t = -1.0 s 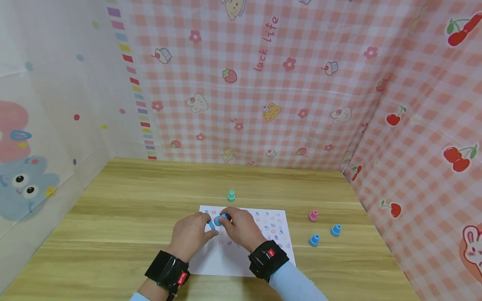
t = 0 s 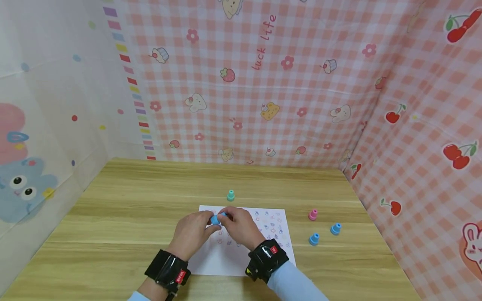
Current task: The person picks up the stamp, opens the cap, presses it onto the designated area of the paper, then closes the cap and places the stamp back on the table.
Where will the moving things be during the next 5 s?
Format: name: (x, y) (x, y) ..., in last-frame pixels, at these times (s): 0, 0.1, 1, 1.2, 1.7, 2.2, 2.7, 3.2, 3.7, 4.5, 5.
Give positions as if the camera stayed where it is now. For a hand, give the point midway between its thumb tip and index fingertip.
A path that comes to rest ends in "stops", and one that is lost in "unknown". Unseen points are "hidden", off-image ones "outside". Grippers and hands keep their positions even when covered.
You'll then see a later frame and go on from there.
blue stamp: (218, 218) (218, 218) (249, 211) (264, 209) hidden hidden hidden hidden (296, 219) stops
blue stamp cap: (214, 221) (214, 221) (245, 214) (261, 213) hidden hidden hidden hidden (295, 223) stops
left hand: (218, 222) (218, 222) (216, 221) (214, 223) (208, 233) stops
right hand: (218, 213) (218, 213) (247, 207) (262, 206) (288, 211) (293, 216) (290, 214) (269, 201) (248, 196) (230, 191) (231, 193)

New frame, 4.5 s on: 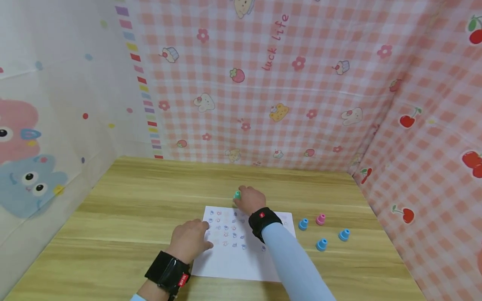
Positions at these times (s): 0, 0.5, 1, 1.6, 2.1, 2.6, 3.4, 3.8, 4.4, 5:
green stamp: (237, 196) (238, 197) (247, 196) (250, 201) (251, 214) (246, 225) (232, 229) stops
green stamp cap: (236, 201) (237, 202) hidden hidden (247, 218) (240, 228) (227, 232) (228, 232) (227, 232) (211, 227)
left hand: (212, 234) (212, 235) (214, 235) (216, 235) (218, 234) (221, 232) (228, 233) (228, 236) (228, 237) (215, 228)
right hand: (237, 192) (238, 194) (246, 197) (248, 200) (249, 210) (243, 221) (231, 224) stops

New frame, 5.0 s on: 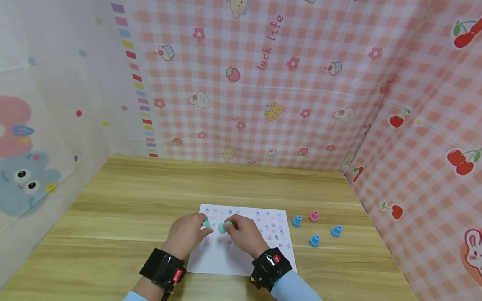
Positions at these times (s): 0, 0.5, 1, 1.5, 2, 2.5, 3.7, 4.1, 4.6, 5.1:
green stamp: (224, 227) (211, 231) (203, 234) (201, 237) hidden hidden (220, 217) (220, 216) stops
green stamp cap: (206, 224) (196, 224) (188, 223) (188, 222) (190, 221) (189, 221) (209, 222) (214, 219) (217, 217) (216, 216)
left hand: (210, 225) (199, 226) (191, 225) (190, 225) (192, 223) (192, 223) (212, 223) (217, 219) (219, 218) (220, 216)
right hand: (224, 221) (210, 227) (204, 230) (202, 232) (202, 231) (203, 231) (219, 212) (220, 211) stops

